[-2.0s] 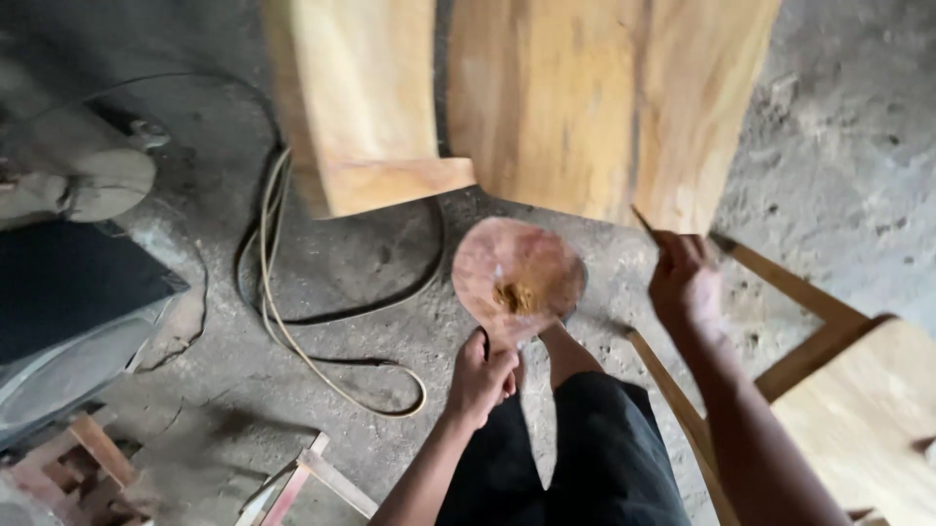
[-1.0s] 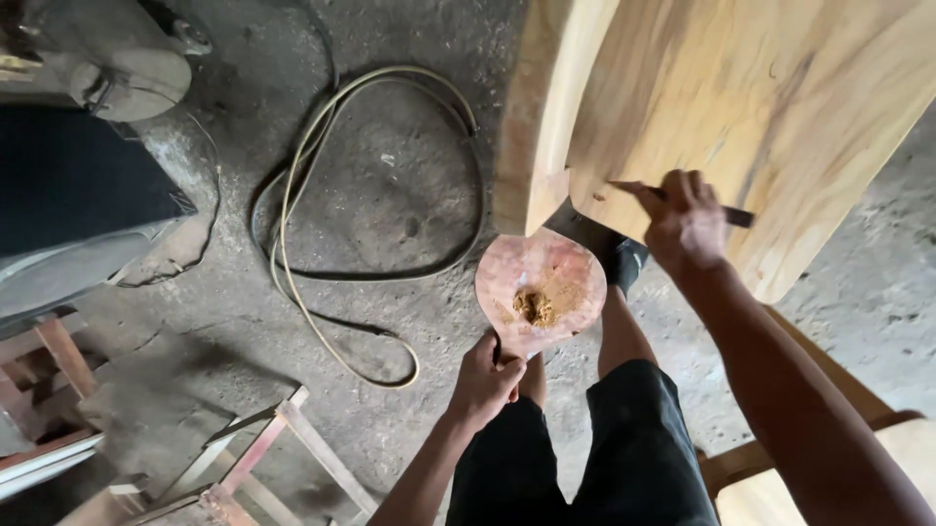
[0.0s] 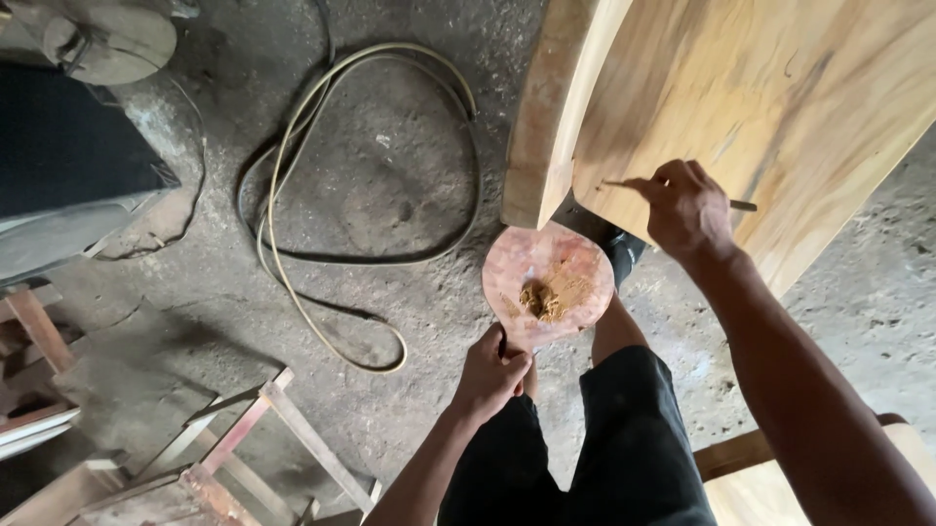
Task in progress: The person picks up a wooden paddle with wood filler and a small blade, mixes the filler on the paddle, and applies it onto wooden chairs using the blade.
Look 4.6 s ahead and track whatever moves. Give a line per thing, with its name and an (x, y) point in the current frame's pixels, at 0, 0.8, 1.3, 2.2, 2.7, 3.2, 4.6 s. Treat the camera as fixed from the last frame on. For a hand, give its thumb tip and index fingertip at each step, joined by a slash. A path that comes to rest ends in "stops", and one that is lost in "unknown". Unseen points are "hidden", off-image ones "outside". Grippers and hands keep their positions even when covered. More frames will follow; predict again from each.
round wooden paddle with filler: (546, 286) (553, 281) (574, 297) (593, 287) (597, 282) (611, 286) (648, 220)
small dark blade: (677, 194) (685, 194) (655, 101) (658, 98) (646, 97) (662, 90) (658, 84)
left hand: (528, 355)/(525, 347) (533, 353)/(532, 342) (541, 363)/(538, 342) (573, 358)/(563, 357) (575, 357)/(569, 347) (581, 361)/(578, 351) (634, 283)/(617, 266)
right hand: (658, 187)/(629, 185) (669, 194)/(636, 193) (642, 91)/(626, 77) (638, 93)/(615, 86) (630, 96)/(590, 72) (637, 81)/(604, 73) (629, 81)/(612, 75)

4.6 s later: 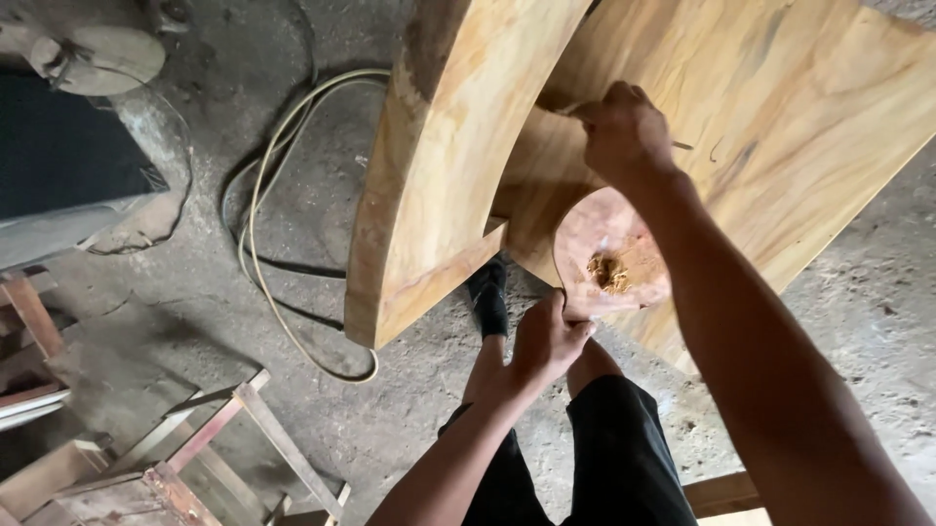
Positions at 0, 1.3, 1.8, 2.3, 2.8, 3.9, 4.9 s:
round wooden paddle with filler: (608, 257) (633, 170) (614, 167) (594, 179) (616, 172) stops
small dark blade: (622, 129) (695, 248) (700, 50) (625, 39) (656, 68) (689, 57) (747, 43)
left hand: (592, 318)/(577, 299) (579, 233)/(567, 217) (545, 208)/(546, 194) (543, 206)/(546, 196) (545, 211)/(547, 195) (541, 216)/(544, 198) (538, 217)/(543, 198)
right hand: (594, 123)/(579, 116) (667, 238)/(645, 222) (704, 69)/(695, 44) (620, 65)/(622, 30) (648, 66)/(627, 43) (694, 52)/(698, 52) (712, 45)/(681, 29)

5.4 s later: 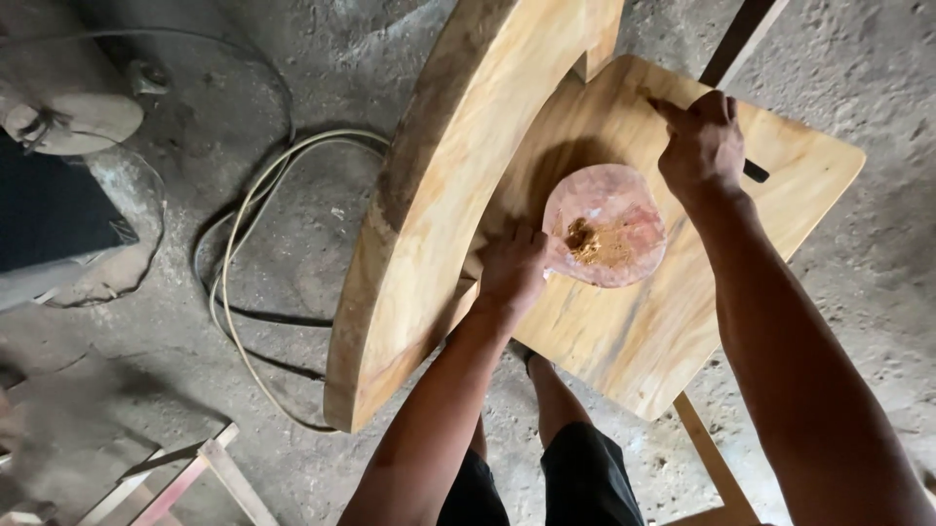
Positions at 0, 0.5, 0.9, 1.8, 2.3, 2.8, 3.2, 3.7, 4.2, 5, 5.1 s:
small dark blade: (706, 137) (706, 132) (684, 115) (742, 158) (766, 176) (765, 171) (762, 172) (755, 186) (739, 153) (746, 156) (742, 170)
right hand: (677, 134)/(654, 109) (676, 122)/(654, 101) (690, 130)/(675, 110) (747, 175)/(744, 151) (751, 169)/(731, 134) (740, 163)/(722, 147) (752, 174)/(734, 156) (739, 175)/(722, 155) (741, 173)/(728, 149) (748, 167)/(730, 147) (750, 182)/(731, 167)

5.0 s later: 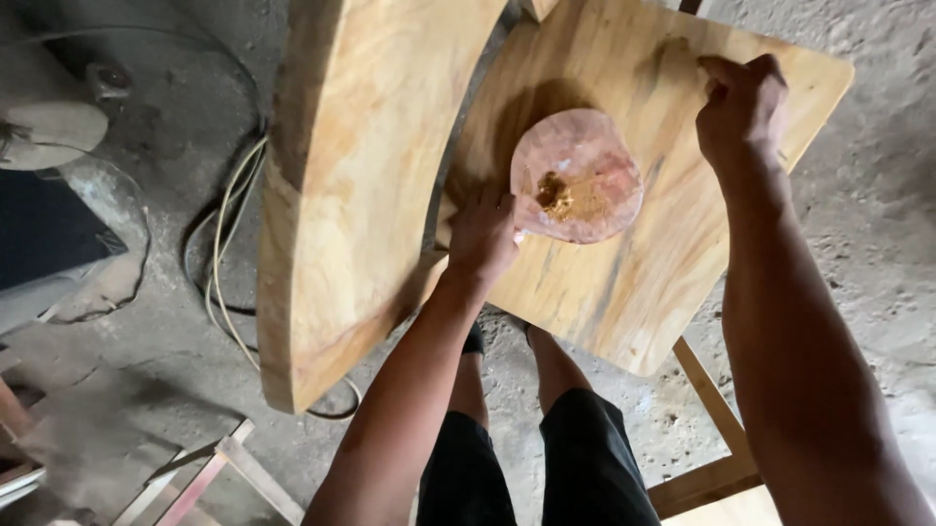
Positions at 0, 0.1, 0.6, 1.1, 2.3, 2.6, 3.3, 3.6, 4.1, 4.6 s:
round wooden paddle with filler: (573, 178) (574, 179) (573, 155) (568, 157) (565, 163) (579, 157) (568, 153) (571, 153) stops
small dark blade: (721, 79) (718, 95) (727, 259) (739, 267) (697, 276) (708, 272) (723, 262) stops
left hand: (507, 231)/(508, 208) (509, 227)/(506, 201) (527, 223)/(513, 197) (520, 217)/(510, 196) (520, 224)/(507, 197) (531, 228)/(517, 204) stops
right hand: (725, 91)/(703, 73) (730, 106)/(706, 93) (725, 263)/(720, 246) (727, 243)/(702, 228) (691, 259)/(701, 273) (707, 261)/(705, 247) (717, 254)/(693, 231) (695, 236)/(682, 224) (701, 241)/(682, 235) (693, 240)/(682, 232)

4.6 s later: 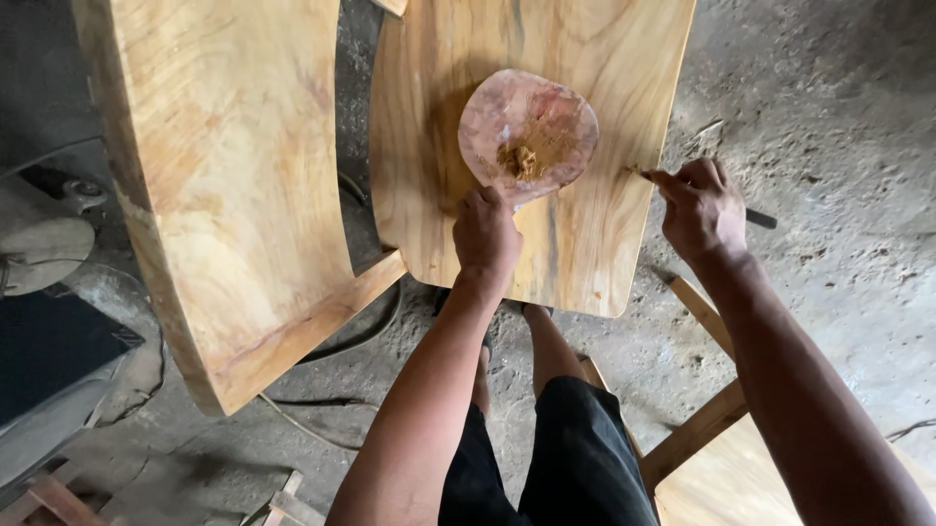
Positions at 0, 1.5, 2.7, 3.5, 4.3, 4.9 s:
small dark blade: (703, 197) (726, 185) (716, 184) (707, 205) (715, 207) (722, 70)
right hand: (666, 185)/(652, 181) (692, 160)/(679, 157) (688, 174)/(650, 174) (680, 187)/(662, 183) (689, 187)/(669, 192) (711, 48)/(692, 38)

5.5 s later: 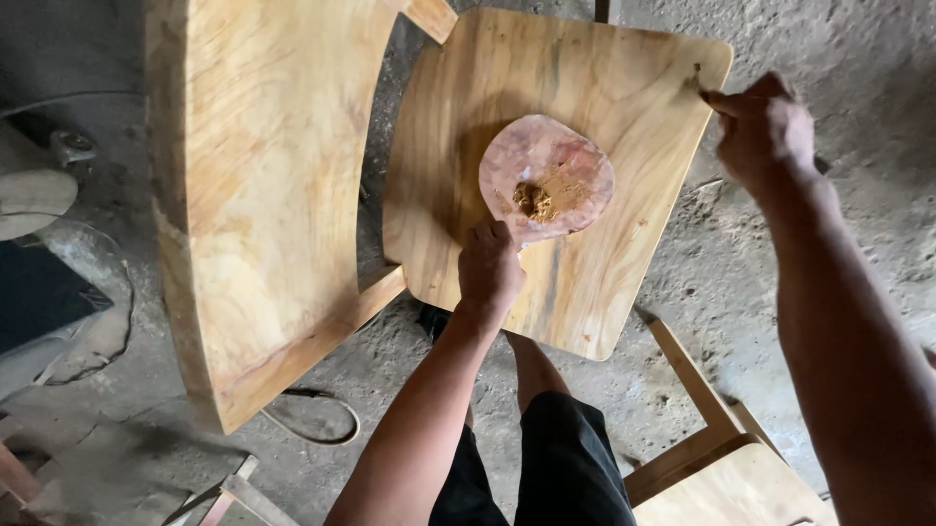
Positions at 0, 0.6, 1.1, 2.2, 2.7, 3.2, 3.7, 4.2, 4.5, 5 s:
round wooden paddle with filler: (544, 180) (538, 174) (528, 176) (464, 329) (446, 304) (486, 299) outside outside outside outside
small dark blade: (760, 130) (743, 105) (639, 363) (641, 318) (718, 39) (635, 306) outside outside outside outside
left hand: (504, 255)/(498, 235) (501, 252)/(495, 232) (498, 252)/(485, 231) (426, 393)/(408, 372) (429, 374)/(407, 355) (447, 376)/(434, 345) outside outside outside outside
right hand: (728, 108)/(708, 107) (731, 99)/(712, 95) (636, 361)/(624, 348) (640, 328)/(643, 317) (720, 60)/(710, 41) (608, 313)/(621, 300) outside outside outside outside

